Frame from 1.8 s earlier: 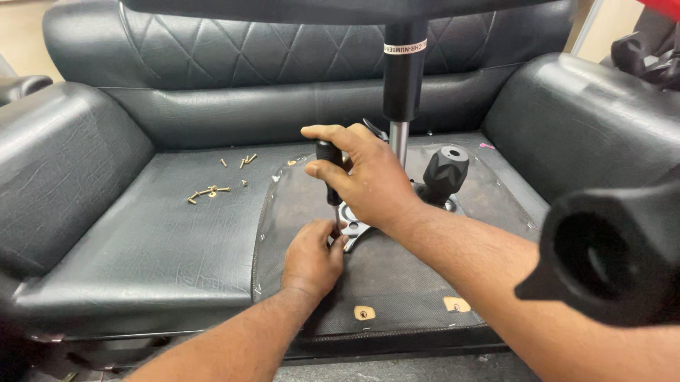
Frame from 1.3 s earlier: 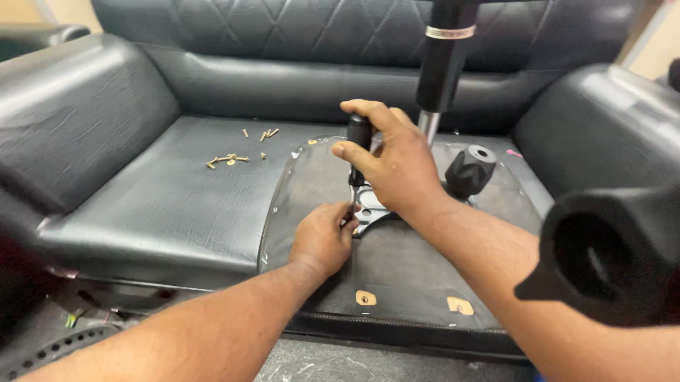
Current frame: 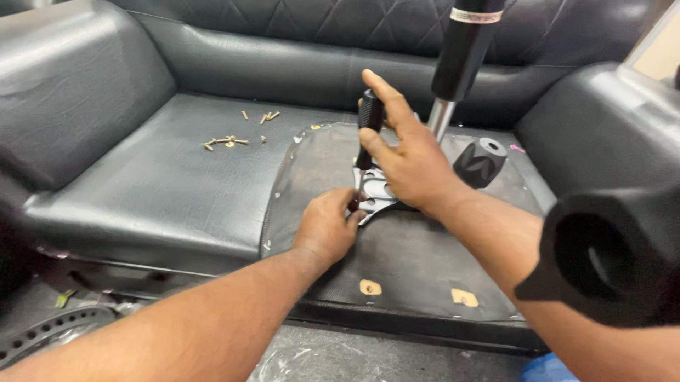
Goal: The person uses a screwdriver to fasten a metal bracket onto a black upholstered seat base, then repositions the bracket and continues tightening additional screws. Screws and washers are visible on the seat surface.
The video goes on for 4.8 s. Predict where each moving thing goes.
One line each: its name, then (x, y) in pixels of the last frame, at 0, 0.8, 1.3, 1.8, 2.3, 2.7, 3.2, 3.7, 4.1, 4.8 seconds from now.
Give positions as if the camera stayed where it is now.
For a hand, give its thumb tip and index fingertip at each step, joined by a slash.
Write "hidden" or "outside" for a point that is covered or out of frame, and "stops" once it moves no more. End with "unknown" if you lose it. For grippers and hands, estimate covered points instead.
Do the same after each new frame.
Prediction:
right hand: (360, 131)/(370, 71) (359, 151)/(376, 75) (366, 149)/(376, 81) (371, 155)/(389, 89) (359, 160)/(370, 146) (363, 172)/(372, 155) (366, 164)/(368, 150) (368, 166)/(366, 151) (369, 159)/(365, 140) (363, 156)/(361, 134)

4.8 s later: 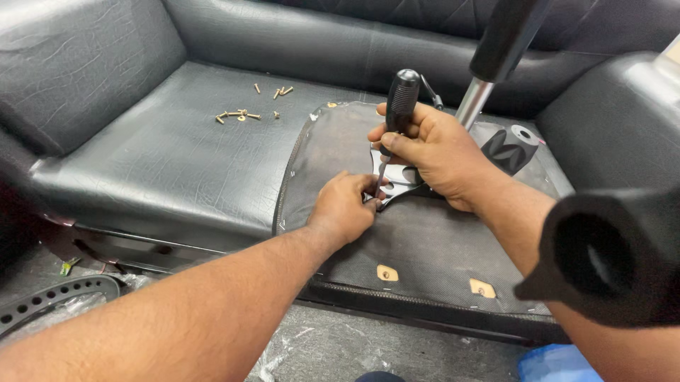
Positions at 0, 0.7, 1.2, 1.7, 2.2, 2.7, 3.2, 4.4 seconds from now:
right hand: (385, 136)/(381, 113) (388, 143)/(393, 123) (387, 145)/(391, 133) (382, 148)/(388, 134) (381, 145)/(388, 126) (378, 155)/(377, 130) (382, 144)/(379, 131) (380, 145)/(394, 133)

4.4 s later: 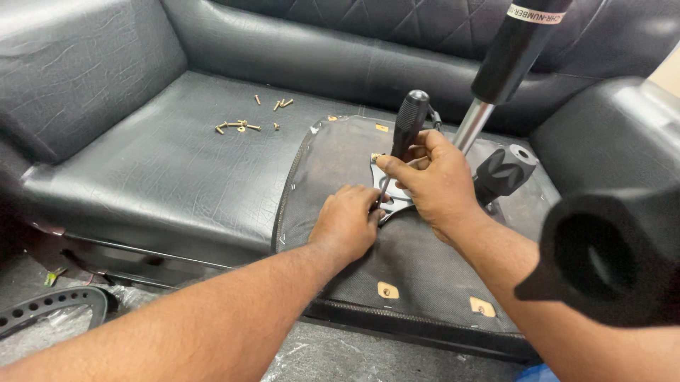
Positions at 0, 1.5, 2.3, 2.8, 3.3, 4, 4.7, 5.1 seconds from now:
black-handled screwdriver: (402, 144) (399, 150) (391, 151) (390, 154) (391, 155) (390, 153) stops
right hand: (383, 162)/(396, 150) (410, 133)/(430, 81) (407, 122)/(410, 89) (403, 125)/(398, 89) (387, 143)/(401, 90) (394, 148)/(408, 88) (401, 136)/(410, 87) (401, 131)/(408, 91)

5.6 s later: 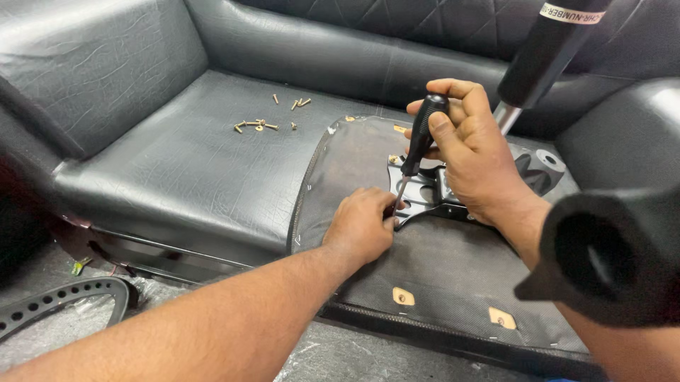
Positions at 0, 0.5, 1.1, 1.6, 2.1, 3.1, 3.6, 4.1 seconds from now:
right hand: (434, 117)/(432, 88) (426, 123)/(425, 93) (438, 121)/(439, 94) (411, 132)/(422, 93) (419, 130)/(426, 94) (410, 150)/(443, 94) (444, 124)/(443, 88) (399, 133)/(411, 89)

